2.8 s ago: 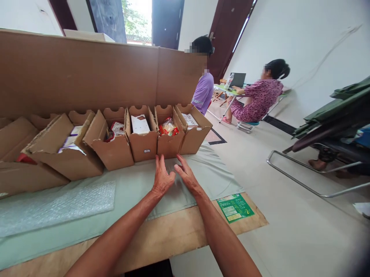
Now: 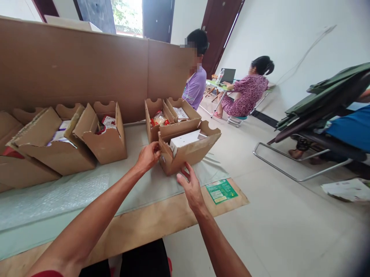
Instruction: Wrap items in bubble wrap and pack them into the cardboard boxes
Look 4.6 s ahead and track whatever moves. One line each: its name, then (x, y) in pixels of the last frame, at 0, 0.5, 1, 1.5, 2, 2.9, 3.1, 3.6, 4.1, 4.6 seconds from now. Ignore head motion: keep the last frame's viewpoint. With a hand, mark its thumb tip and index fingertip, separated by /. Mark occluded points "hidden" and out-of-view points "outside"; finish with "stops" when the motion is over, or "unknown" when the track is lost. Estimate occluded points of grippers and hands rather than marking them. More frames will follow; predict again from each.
cardboard box with white carton: (188, 149) (185, 142) stops
long bubble wrap strip: (52, 200) (52, 200) (61, 195) (112, 200) (130, 225) (132, 187) (136, 186) (134, 189) (139, 195) (136, 196)
left hand: (160, 153)/(163, 146) (105, 202)/(112, 193) (36, 221)/(49, 204) (49, 212)/(55, 205) (97, 176)/(106, 174) (123, 210)/(123, 185) (123, 209)/(123, 185) (118, 208)/(124, 185) (121, 212)/(123, 190) (123, 218)/(125, 201)
right hand: (179, 172)/(183, 160) (145, 194)/(142, 193) (90, 195)/(86, 199) (147, 176)/(152, 175) (155, 247)/(159, 214) (142, 193)/(145, 178) (149, 193)/(158, 176) (138, 200)/(143, 180) (145, 203)/(151, 185) (144, 205)/(150, 185)

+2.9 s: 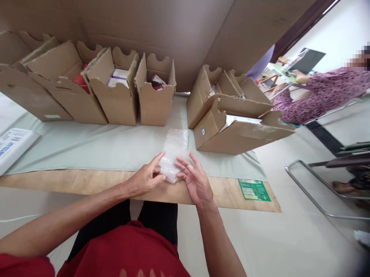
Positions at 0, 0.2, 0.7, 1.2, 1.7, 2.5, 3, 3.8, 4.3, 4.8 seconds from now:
long bubble wrap strip: (173, 155) (175, 155) (175, 158) (175, 165) (174, 165) (168, 168) (167, 170) (180, 180) (263, 112) (230, 119)
left hand: (166, 172)/(165, 151) (164, 171)/(164, 150) (163, 169)/(168, 150) (159, 172)/(164, 155) (161, 178)/(165, 165) (160, 173)/(162, 164) (156, 171)/(161, 164) (176, 175)/(167, 156) (220, 137)/(214, 108) (222, 149)/(218, 122)
right hand: (189, 164)/(188, 152) (193, 166)/(200, 154) (183, 168)/(186, 152) (182, 174)/(189, 160) (184, 175)/(193, 160) (180, 183)/(179, 173) (176, 178)/(174, 167) (192, 195)/(192, 175) (283, 106)/(279, 105) (227, 115)/(230, 114)

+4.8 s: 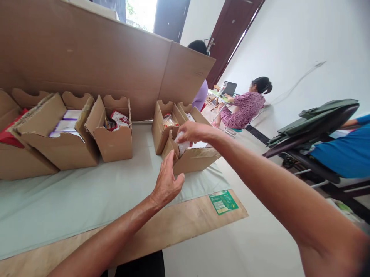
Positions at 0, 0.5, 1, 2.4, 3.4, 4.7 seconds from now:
cardboard box with white carton: (194, 152) (195, 154) (195, 153) (148, 161) (145, 123) (145, 123)
cardboard box with dark red printed bag: (113, 129) (113, 129) (113, 129) (113, 129) (113, 129) (149, 197)
left hand: (181, 174)/(174, 149) (178, 175)/(172, 152) (178, 175)/(169, 151) (164, 235)/(159, 203) (164, 173)/(157, 152) (105, 215)/(93, 188)
right hand: (179, 142)/(180, 142) (180, 141)/(180, 140) (216, 162)/(218, 153) (172, 161)/(161, 150) (172, 162)/(167, 159) (200, 211)/(201, 191)

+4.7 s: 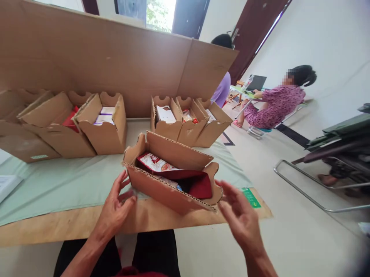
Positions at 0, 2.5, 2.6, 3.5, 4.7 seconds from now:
cardboard box with dark red printed bag: (172, 177) (200, 144) stops
bubble wrap sheet: hidden outside (51, 184) (121, 165) (129, 182)
left hand: (134, 190)/(124, 169) outside (37, 205)/(43, 202) (85, 190)/(91, 181) (116, 199)/(118, 201)

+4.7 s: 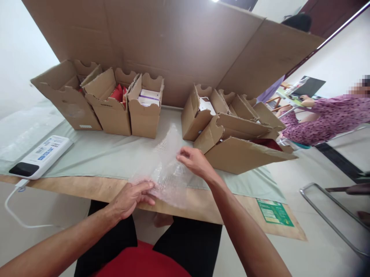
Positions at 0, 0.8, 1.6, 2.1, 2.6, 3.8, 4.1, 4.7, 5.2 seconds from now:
bubble wrap sheet: (165, 169) (161, 181) (167, 187) (168, 184) (167, 190) (175, 177) (175, 171) (174, 169) (173, 178)
left hand: (155, 182)/(155, 185) (147, 194)/(155, 181) (145, 182)/(144, 183) (147, 174)/(144, 165) (148, 171)/(141, 173) (159, 192)/(165, 195) (162, 184)/(166, 187) (162, 180)/(168, 172) (161, 177)/(164, 172)
right hand: (179, 156)/(177, 156) (180, 219)/(174, 200) (194, 192)/(192, 191) (192, 194)/(193, 179) (190, 186)/(189, 184) (187, 196)/(185, 187) (182, 196)/(179, 183) (179, 191)/(173, 183) (178, 191)/(176, 181)

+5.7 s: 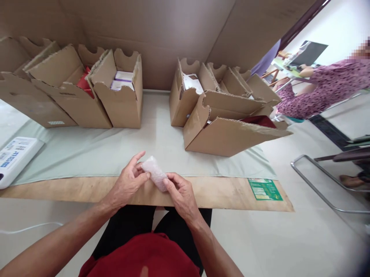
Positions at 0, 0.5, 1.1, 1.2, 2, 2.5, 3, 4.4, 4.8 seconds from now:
cardboard box with dark red printed bag: (231, 126) (231, 126) (236, 129) (235, 130) (232, 129) (229, 131) (238, 170) (155, 119) (162, 95)
bubble wrap sheet: (155, 173) (190, 195) (269, 112) (264, 116) hidden hidden (237, 176) stops
left hand: (149, 172)/(144, 152) (178, 192)/(189, 163) (219, 132)/(221, 136) (217, 135)/(221, 139) (211, 137)/(220, 141) (194, 144)/(188, 116) (184, 188)/(178, 158) (168, 178)/(162, 152) (177, 140)/(166, 118)
right hand: (166, 178)/(161, 178) (194, 190)/(188, 189) (285, 104)/(279, 108) (272, 110)/(268, 113) unknown

